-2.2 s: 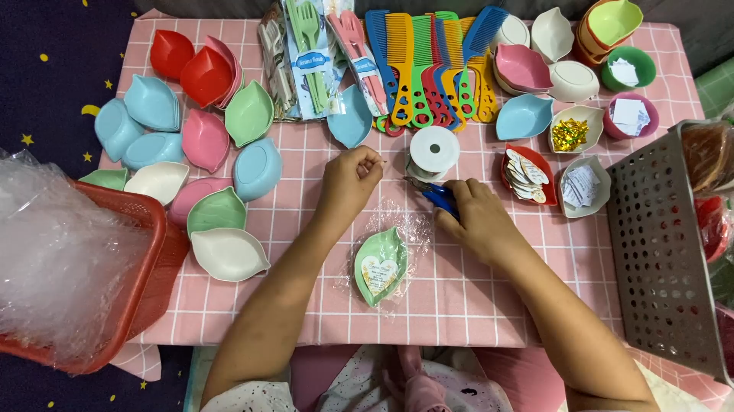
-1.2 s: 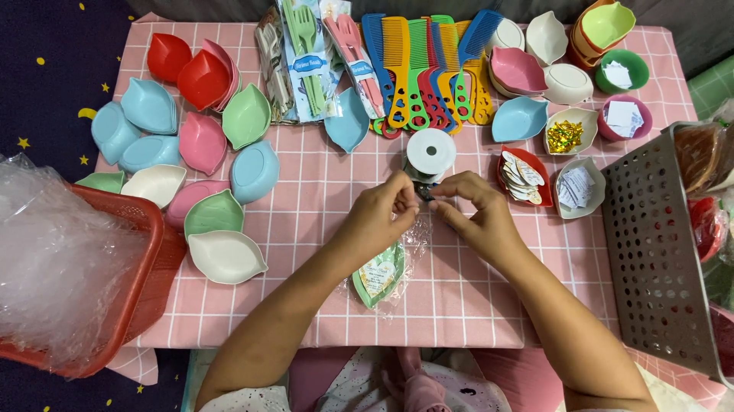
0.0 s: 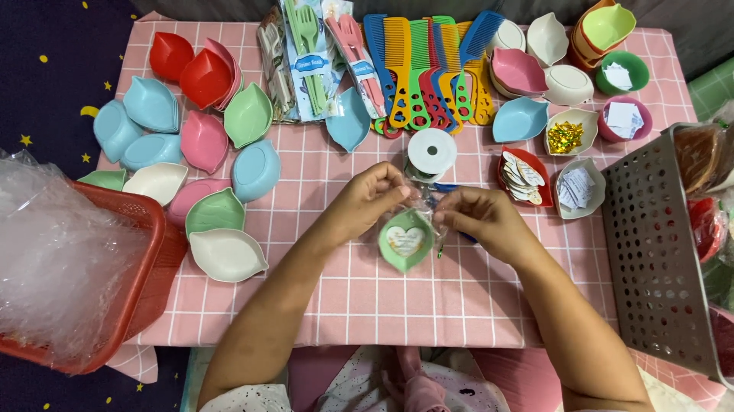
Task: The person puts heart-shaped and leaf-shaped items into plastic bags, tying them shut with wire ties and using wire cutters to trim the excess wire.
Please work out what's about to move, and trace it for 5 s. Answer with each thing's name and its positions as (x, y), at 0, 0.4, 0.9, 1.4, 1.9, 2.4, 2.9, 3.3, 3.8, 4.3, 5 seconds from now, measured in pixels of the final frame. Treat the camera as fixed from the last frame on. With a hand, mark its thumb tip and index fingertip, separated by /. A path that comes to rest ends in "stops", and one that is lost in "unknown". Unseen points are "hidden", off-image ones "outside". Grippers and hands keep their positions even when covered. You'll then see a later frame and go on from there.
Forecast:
bagged green leaf dish with heart tag: (406, 239) (408, 240) (398, 247) (392, 262) (394, 257) (393, 251) (397, 254) (403, 256) stops
left hand: (408, 192)/(407, 187) (423, 198)/(428, 196) (421, 207)/(425, 210) (421, 227)/(425, 236) (425, 216)/(430, 222) (418, 207)/(423, 213) (422, 213)/(426, 222) (429, 213)/(425, 220) (421, 205)/(420, 209) (426, 207)/(426, 215) (425, 206)/(424, 204)
right hand: (434, 222)/(432, 211) (434, 207)/(433, 200) (443, 217)/(442, 208) (432, 220)/(428, 209) (438, 209)/(431, 206) (436, 220)/(432, 208) (432, 219)/(432, 214) (432, 213)/(434, 209) (435, 220)/(433, 215) (436, 212)/(434, 209) (440, 205)/(439, 205)

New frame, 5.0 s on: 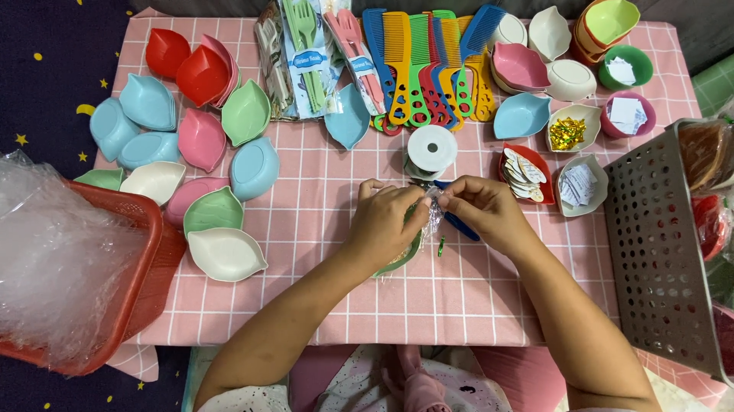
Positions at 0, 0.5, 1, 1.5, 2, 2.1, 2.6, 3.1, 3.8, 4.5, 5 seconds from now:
bagged green leaf dish with heart tag: (407, 252) (417, 247) (415, 249) (411, 242) (385, 229) (389, 233) (386, 225) (388, 226) (388, 230) (420, 256) (429, 254)
green wire tie: (442, 247) (442, 247) (442, 247) (442, 247) (442, 247) (440, 248) (435, 245) (433, 247) (445, 216) (427, 220) (424, 223)
left hand: (425, 204)/(424, 201) (432, 208)/(425, 210) (432, 210)/(426, 208) (430, 216)/(425, 217) (392, 189)/(392, 188) (389, 187)/(390, 183) (388, 184)/(391, 179) (392, 185)/(398, 181) (394, 187)/(397, 182) (422, 209)/(425, 205) (425, 210)/(423, 209)
right hand: (440, 202)/(440, 203) (438, 197)/(435, 206) (435, 209)/(433, 191) (433, 209)/(431, 207) (447, 240)/(443, 232) (448, 241)/(445, 235) (451, 242)/(448, 241) (445, 246)/(441, 243) (447, 224)/(447, 216) (430, 225)/(430, 219) (419, 227)/(439, 208)

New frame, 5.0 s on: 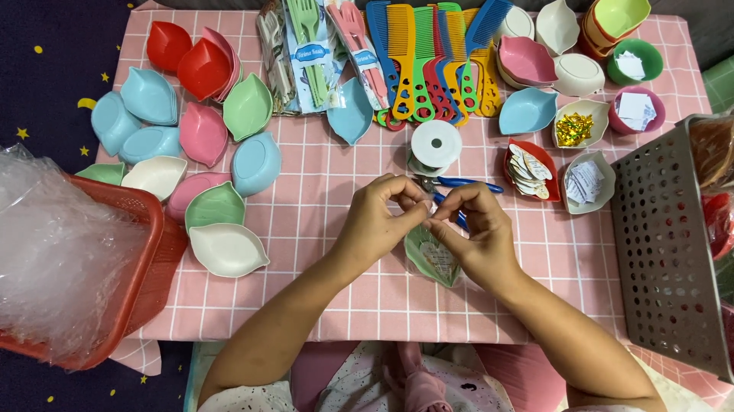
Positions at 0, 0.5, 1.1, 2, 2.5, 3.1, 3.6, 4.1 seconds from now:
bagged green leaf dish with heart tag: (432, 252) (429, 253) (430, 242) (426, 238) (433, 235) (435, 200) (439, 222) (443, 229)
green wire tie: (428, 220) (429, 216) (427, 203) (432, 198) (438, 205) hidden hidden hidden
left hand: (429, 207)/(427, 206) (428, 204)/(432, 202) (421, 198)/(428, 194) (423, 199)/(431, 190) (435, 206)/(438, 201) (434, 202)/(443, 205) (433, 209)/(436, 198) (436, 212)/(443, 189)
right hand: (423, 224)/(443, 205) (424, 219)/(443, 212) (433, 210)/(446, 191) (437, 207)/(450, 185) (441, 206)/(457, 187) (449, 206)/(449, 198) (437, 214)/(441, 210) (441, 208)/(442, 207)

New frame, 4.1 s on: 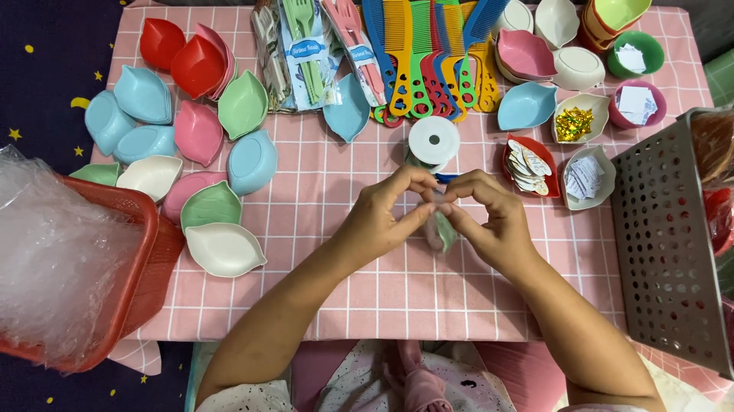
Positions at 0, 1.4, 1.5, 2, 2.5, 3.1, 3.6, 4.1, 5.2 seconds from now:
bagged green leaf dish with heart tag: (440, 227) (420, 238) (421, 238) (421, 238) (411, 225) (413, 230) (422, 243) stops
left hand: (433, 210)/(439, 187) (447, 221)/(436, 205) (449, 222)/(438, 206) (447, 224)/(436, 207) (434, 191)/(417, 170) (428, 191)/(432, 188) (446, 205)/(456, 205) (443, 210)/(453, 204) (445, 212)/(448, 206)
right hand: (438, 205)/(440, 204) (459, 180)/(449, 199) (442, 197)/(449, 197) (436, 199)/(450, 211) (432, 206)/(437, 203) (446, 185)/(447, 174) (451, 191)/(449, 196) (452, 190)/(449, 196) (446, 190)/(452, 204)

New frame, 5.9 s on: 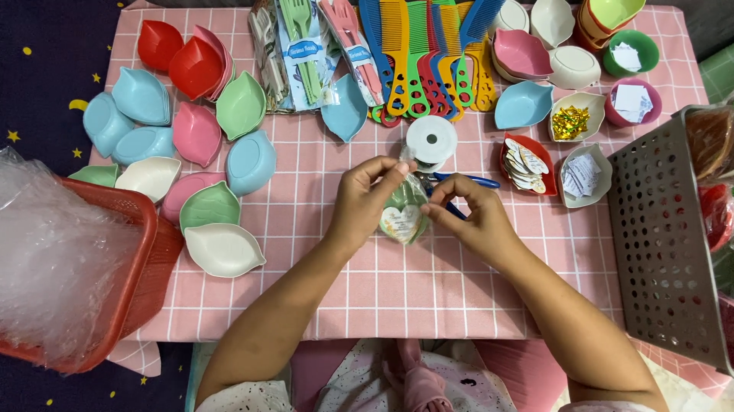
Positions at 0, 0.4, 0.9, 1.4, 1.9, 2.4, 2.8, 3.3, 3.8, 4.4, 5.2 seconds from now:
bagged green leaf dish with heart tag: (404, 213) (405, 211) (436, 225) outside outside outside outside stops
clear plastic bag: hidden hidden hidden hidden hidden hidden hidden hidden hidden (99, 297) (216, 331)
left hand: (408, 165)/(415, 169) (411, 168)/(413, 172) (425, 185)/(435, 176) (405, 168)/(418, 163) (404, 168)/(417, 164) (404, 169)/(418, 163) (400, 166)/(413, 162) (402, 168)/(412, 162) (127, 288)/(102, 297) (79, 291)/(81, 317) (168, 319)/(151, 323)
right hand: (421, 210)/(431, 203) (429, 204)/(432, 199) (429, 209)/(438, 196) outside outside (733, 220)/outside outside (522, 151)/(525, 152) (523, 162)/(525, 169) (516, 168)/(518, 173) (508, 165)/(512, 170)

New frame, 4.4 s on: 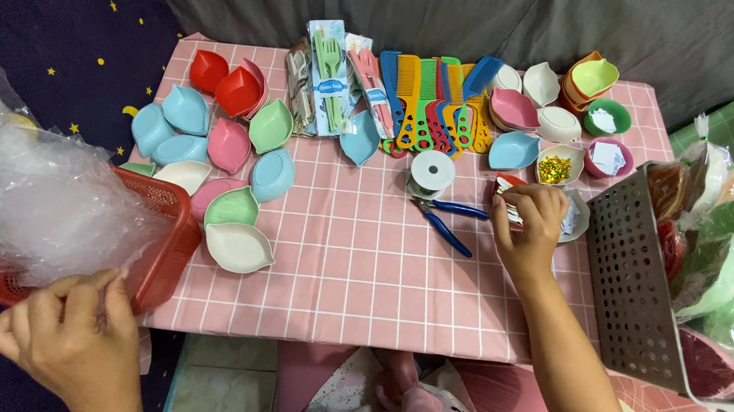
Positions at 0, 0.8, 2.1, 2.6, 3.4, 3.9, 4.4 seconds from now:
clear plastic bag: (128, 269) (230, 305) (289, 162) (393, 289) (398, 305) stops
red leaf-shaped dish: (237, 90) (237, 90) (286, 72) (425, 228) (433, 225) (465, 227) (450, 227)
left hand: (113, 261)/(110, 284) (193, 288)/(179, 288) (272, 93)/(273, 95) (404, 236)/(405, 240) (389, 270)/(395, 243) (385, 275)/(392, 256) (398, 269)/(400, 266)
right hand: (499, 197)/(501, 202) (493, 196)/(496, 200) (487, 195)/(491, 199) (482, 207)/(462, 200) (465, 210)/(468, 206) (410, 231)/(405, 228) (466, 208)/(458, 197)

